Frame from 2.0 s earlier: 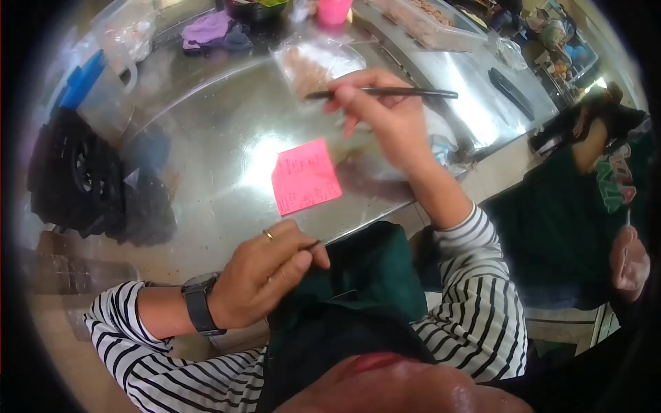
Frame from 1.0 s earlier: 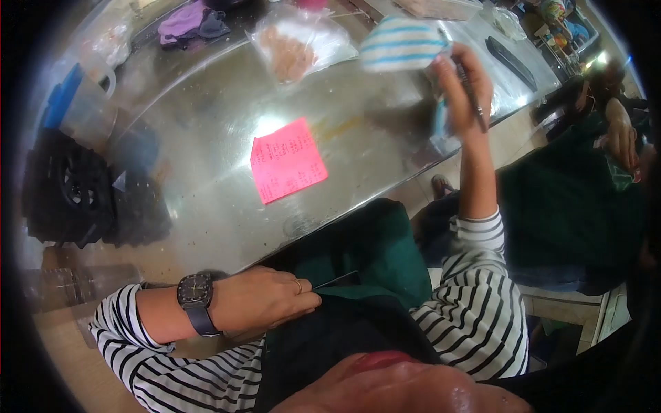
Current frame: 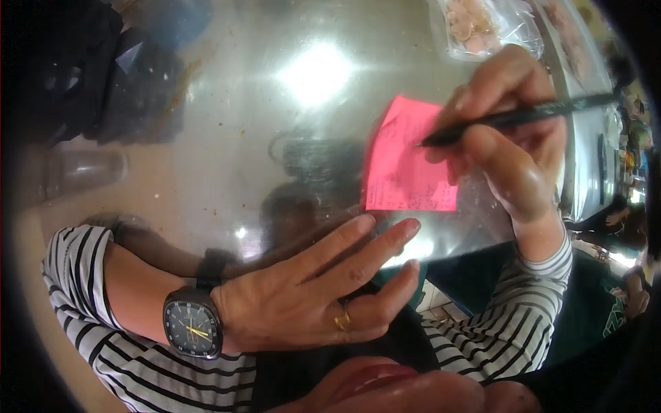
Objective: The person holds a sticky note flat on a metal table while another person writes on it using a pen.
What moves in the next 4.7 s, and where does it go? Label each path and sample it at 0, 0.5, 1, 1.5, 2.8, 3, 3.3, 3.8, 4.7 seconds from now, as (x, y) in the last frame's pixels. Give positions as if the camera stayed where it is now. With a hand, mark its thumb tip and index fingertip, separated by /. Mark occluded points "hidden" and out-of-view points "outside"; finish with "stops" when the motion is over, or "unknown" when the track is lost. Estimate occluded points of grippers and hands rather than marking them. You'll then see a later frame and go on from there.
black pen: (522, 117) (497, 184) (476, 183) (469, 179) (538, 153) (547, 266) (525, 92) (531, 48) (517, 56)
pink sticky note: (411, 158) (405, 188) (392, 189) (387, 183) (373, 213) (355, 284) (388, 172) stops
left hand: (367, 304)/(365, 301) (357, 297)/(363, 286) (349, 295)/(361, 283) (344, 273)/(367, 268) (361, 310)/(371, 313) (333, 366)/(349, 376) (332, 336)/(342, 327) (307, 340)/(307, 334) (287, 326)/(292, 315)
right hand: (473, 135)/(476, 108) (421, 215)/(437, 193) (411, 205)/(413, 195) (406, 205)/(404, 195) (462, 251)/(467, 229) (426, 371)/(436, 348) (468, 123)/(450, 113) (534, 40)/(520, 33) (565, 53)/(509, 26)

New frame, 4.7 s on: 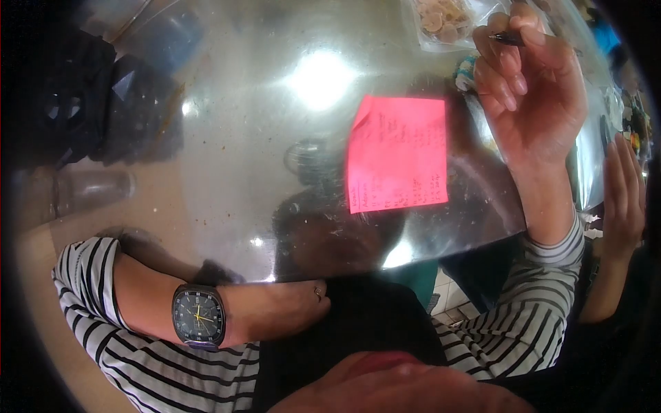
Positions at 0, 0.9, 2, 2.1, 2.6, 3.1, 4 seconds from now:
black pen: (510, 39) (517, 121) (458, 122) (455, 123) (457, 124) (455, 124) (461, 122)
pink sticky note: (399, 154) (399, 154) (387, 160) stops
left hand: (298, 310)/(303, 300) (357, 341)/(350, 325) (333, 304)/(334, 301) (331, 302)/(333, 302) (331, 299)/(332, 300) (327, 297)/(329, 296) (324, 293)/(329, 295)
right hand: (555, 32)/(502, 12) (435, 174)/(437, 153) (395, 166)/(397, 142) (389, 167)/(393, 144) (389, 165)/(394, 143) (399, 166)/(402, 144) (399, 163)/(407, 141)

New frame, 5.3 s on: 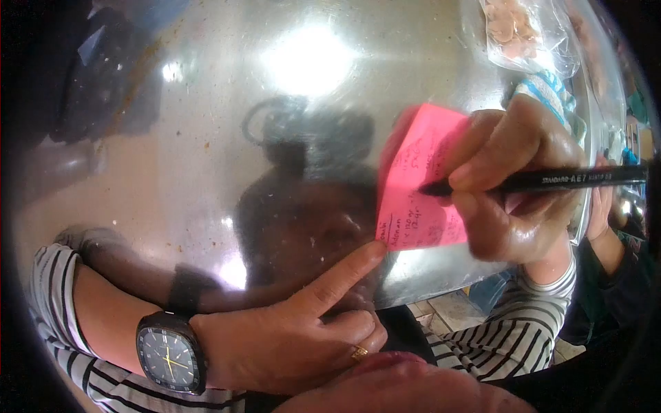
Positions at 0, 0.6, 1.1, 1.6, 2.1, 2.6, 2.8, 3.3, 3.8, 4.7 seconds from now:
black pen: (542, 180) (540, 181) (539, 177) (542, 172) (536, 171) (536, 173) (535, 175) (535, 175) (531, 162) (531, 162)
left hand: (334, 336)/(337, 329) (339, 334)/(331, 324) (345, 329)/(332, 327) (332, 327)/(335, 324) (330, 327)/(334, 320) (336, 325)/(334, 329) (333, 324)/(333, 328) (333, 323)/(326, 319) (323, 323)/(328, 320) (334, 328)/(330, 335)
right hand: (459, 201)/(479, 181) (455, 199)/(474, 179) (453, 200)/(478, 178) (457, 197)/(479, 174) (455, 193)/(469, 169) (454, 198)/(470, 173) (452, 199)/(470, 171) (453, 194)/(469, 172) (458, 171)/(478, 149) (455, 187)/(476, 154)

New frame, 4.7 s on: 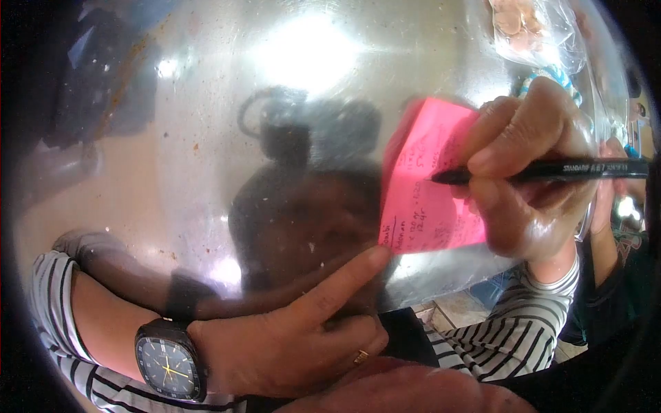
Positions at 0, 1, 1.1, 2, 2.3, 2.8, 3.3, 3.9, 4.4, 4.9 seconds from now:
black pen: (549, 169) (552, 173) (551, 173) (550, 181) (548, 186) (549, 189) (553, 190) (553, 184) (552, 187) (553, 178)
left hand: (340, 335)/(336, 343) (346, 336)/(335, 335) (345, 338)/(334, 336) (343, 332)/(334, 327) (342, 335)/(333, 335) (347, 330)/(333, 335) (343, 329)/(336, 328) (359, 354)/(350, 357) (344, 344)/(349, 342) (335, 339)/(340, 330)
right hand: (470, 194)/(493, 160) (471, 195)/(496, 163) (474, 189)/(492, 161) (469, 199)/(496, 178) (469, 197)/(496, 183) (472, 198)/(497, 187) (476, 201)/(496, 188) (471, 194)/(501, 174) (466, 201)/(492, 182) (471, 195)/(501, 166)

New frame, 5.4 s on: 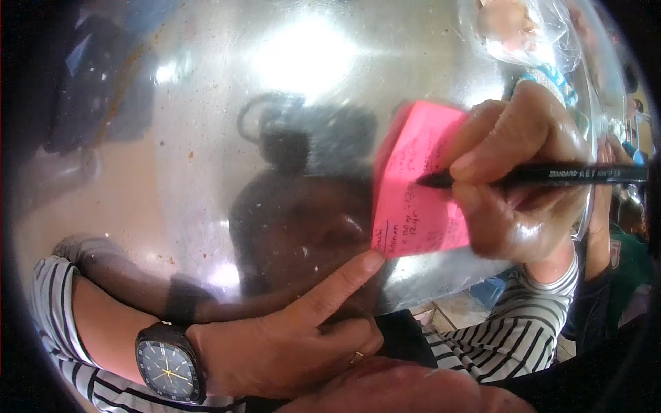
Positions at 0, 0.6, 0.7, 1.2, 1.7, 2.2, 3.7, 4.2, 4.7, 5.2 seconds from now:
black pen: (540, 174) (541, 175) (541, 174) (540, 169) (573, 147) (584, 157) (546, 180) (552, 142) (564, 214) (538, 186)
pink sticky note: (421, 179) (422, 180) (423, 180) (421, 180) (416, 174) (407, 168) (392, 161) (387, 152) (401, 168) (383, 161)
left hand: (328, 339)/(332, 333) (327, 348)/(338, 336) (325, 344)/(333, 333) (333, 348)/(333, 341) (337, 351)/(335, 348) (348, 351)/(337, 351) (355, 355)/(335, 356) (350, 350)/(335, 352) (361, 359)/(335, 361) (342, 347)/(322, 353)
right hand: (459, 200)/(480, 172) (452, 202)/(483, 171) (443, 205)/(474, 178) (458, 195)/(482, 160) (489, 161)/(500, 136) (497, 160)/(506, 130) (453, 201)/(460, 180) (490, 159)/(489, 132) (473, 224)/(491, 197) (434, 208)/(450, 174)

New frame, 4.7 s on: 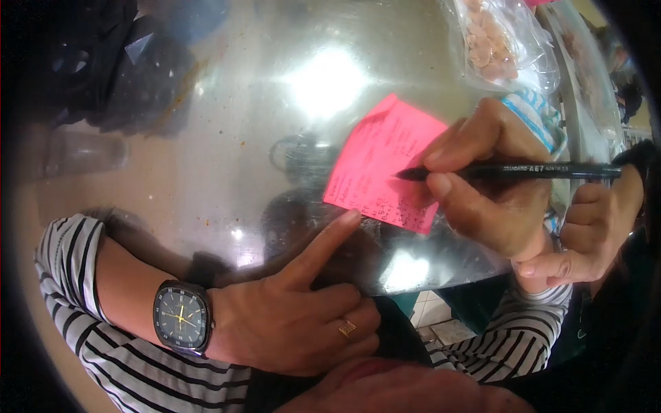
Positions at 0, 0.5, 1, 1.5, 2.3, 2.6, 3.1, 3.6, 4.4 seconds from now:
black pen: (513, 170) (473, 142) (472, 148) (471, 156) (467, 167) (458, 124) (467, 138) (469, 145) (466, 140)
pink sticky note: (388, 165) (375, 160) (380, 162) (381, 166) (375, 161) (369, 157) (377, 161) stops
left hand: (351, 337)/(325, 335) (333, 320)/(314, 323) (328, 320)/(323, 321) (328, 321)/(323, 323) (331, 322)/(320, 314) (321, 318)/(312, 314) (329, 322)/(325, 316) stops
right hand: (435, 187)/(446, 164) (401, 173)/(410, 147) (402, 178)/(412, 154) (404, 184)/(411, 163) (387, 188)/(402, 164) (395, 147)/(406, 122) (406, 159)/(413, 136) (402, 171)/(416, 147) (404, 161)/(413, 138)

